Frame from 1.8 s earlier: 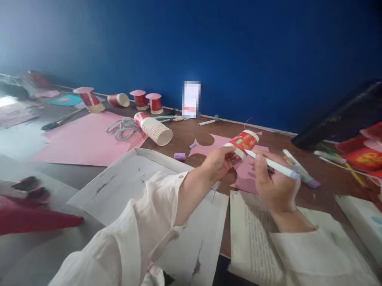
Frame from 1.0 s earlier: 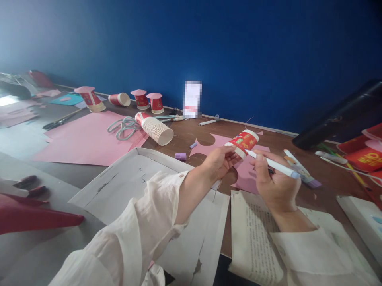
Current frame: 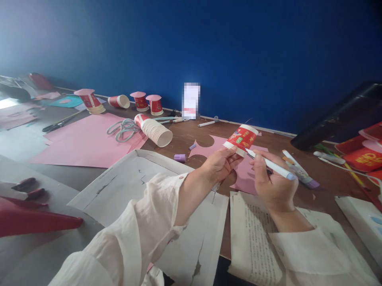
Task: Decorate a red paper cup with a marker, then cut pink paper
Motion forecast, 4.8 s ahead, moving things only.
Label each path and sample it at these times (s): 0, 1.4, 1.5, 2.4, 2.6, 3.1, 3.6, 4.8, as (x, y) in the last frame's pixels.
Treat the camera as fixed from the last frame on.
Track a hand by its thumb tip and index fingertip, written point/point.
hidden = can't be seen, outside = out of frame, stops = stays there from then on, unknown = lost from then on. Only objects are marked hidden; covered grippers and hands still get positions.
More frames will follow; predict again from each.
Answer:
red patterned paper cup: (242, 139) (241, 137) (241, 137) (238, 141) (242, 139) (248, 143) stops
left hand: (236, 148)/(239, 145) (234, 146)/(237, 143) (234, 146)/(237, 143) (234, 148)/(236, 143) (236, 150)/(240, 147) (246, 154)/(251, 152) (248, 156)/(252, 154) (250, 156)/(252, 154)

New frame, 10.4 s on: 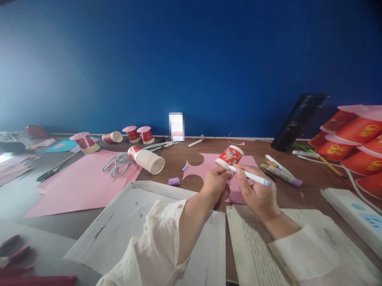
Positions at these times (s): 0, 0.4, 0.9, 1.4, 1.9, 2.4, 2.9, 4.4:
white marker with pale blue end: (249, 175) (249, 175) (250, 173) (247, 174) (250, 173) (250, 175) (253, 172) (256, 171)
left hand: (232, 171)/(235, 172) (232, 168)/(236, 167) (230, 167)/(233, 164) (235, 166)/(235, 168) stops

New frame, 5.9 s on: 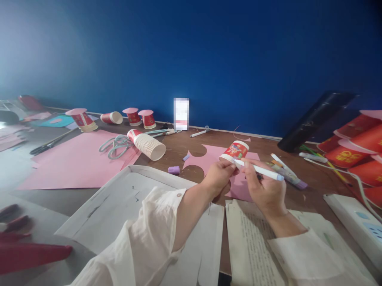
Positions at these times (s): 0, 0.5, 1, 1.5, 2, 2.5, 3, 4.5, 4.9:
white marker with pale blue end: (259, 169) (259, 169) (261, 170) (260, 169) (260, 168) (259, 169) (260, 169) (254, 176) (254, 173)
right hand: (248, 163)/(243, 159) (247, 163)/(243, 159) (249, 164)/(244, 159) (248, 163)/(243, 158) (249, 162)/(245, 158) (246, 164)/(241, 161) (249, 163)/(244, 158) (242, 170)/(242, 167) (243, 166)/(243, 164)

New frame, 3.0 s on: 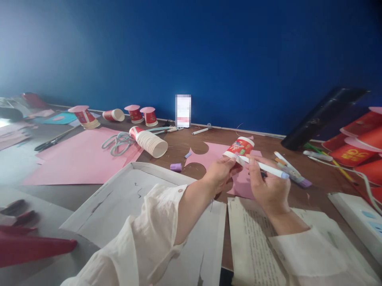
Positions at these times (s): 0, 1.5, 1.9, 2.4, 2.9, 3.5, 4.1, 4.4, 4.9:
white marker with pale blue end: (264, 167) (257, 173) (257, 170) (256, 171) (260, 168) stops
right hand: (252, 161)/(247, 156) (245, 167)/(245, 165) (246, 164)/(246, 162) (245, 165)/(244, 163) (249, 162)/(248, 160) (249, 161)/(247, 158) (249, 161)/(247, 159) stops

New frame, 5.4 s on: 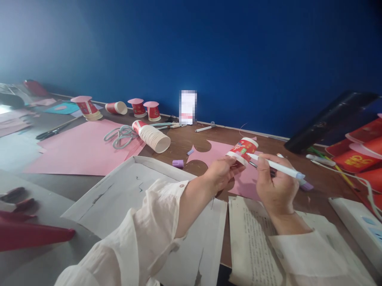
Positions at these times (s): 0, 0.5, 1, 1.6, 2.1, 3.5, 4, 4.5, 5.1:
white marker with pale blue end: (276, 166) (270, 165) (265, 166) (269, 165) stops
right hand: (261, 159)/(259, 156) (256, 159)/(253, 156) (251, 161)/(249, 159) (255, 159)/(252, 157) (255, 160)/(252, 158) (254, 160)/(251, 159) (257, 160)/(254, 156) stops

